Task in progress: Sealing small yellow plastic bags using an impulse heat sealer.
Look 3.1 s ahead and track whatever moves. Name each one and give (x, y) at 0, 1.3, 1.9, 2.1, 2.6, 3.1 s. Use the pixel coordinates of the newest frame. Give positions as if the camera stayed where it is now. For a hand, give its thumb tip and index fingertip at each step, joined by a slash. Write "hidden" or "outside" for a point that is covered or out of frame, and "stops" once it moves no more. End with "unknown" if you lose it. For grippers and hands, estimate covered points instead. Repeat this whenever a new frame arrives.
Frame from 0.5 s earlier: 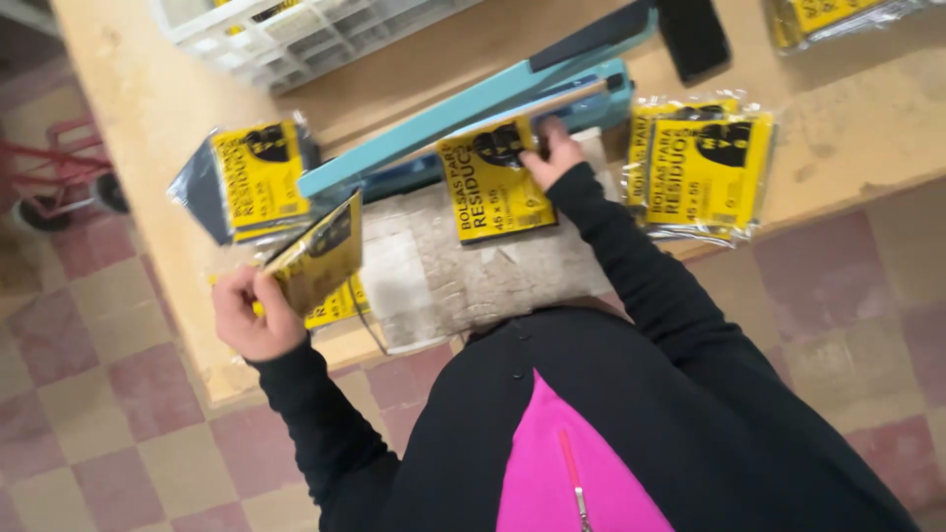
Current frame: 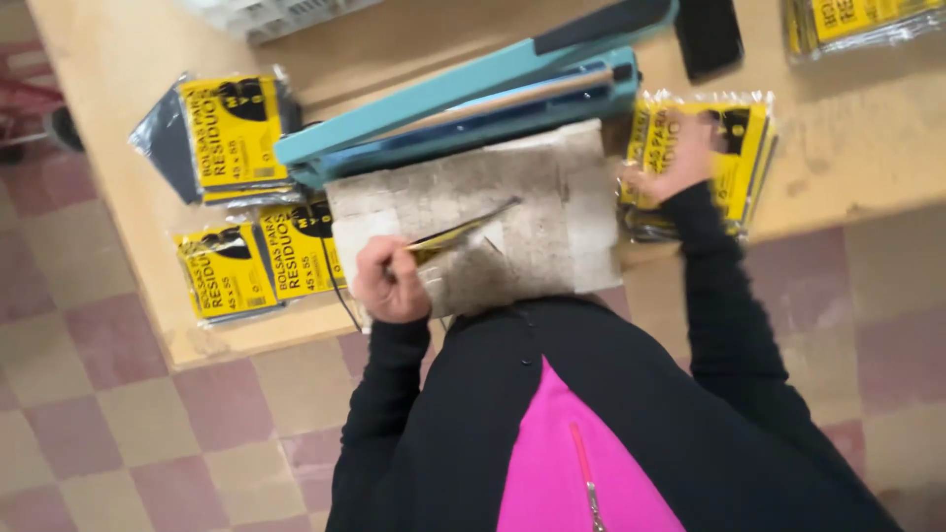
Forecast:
yellow plastic bag packet: (455, 235) (470, 175) stops
yellow plastic bag packet: (234, 133) (234, 133) (234, 133) (260, 135) (233, 134) (133, 196)
teal impulse heat sealer: (473, 89) (472, 101) (470, 108) (475, 112) (482, 115) (491, 101)
left hand: (397, 245)/(396, 243) (412, 142)/(404, 153) (229, 114)/(208, 122) (214, 111)/(196, 116) (168, 111)/(161, 112) (64, 208)/(57, 210)
right hand: (625, 168)/(666, 114) (436, 72)/(474, 64) (438, 104)/(479, 86) (440, 107)/(478, 84) (435, 105)/(475, 85) (490, 110)/(497, 107)

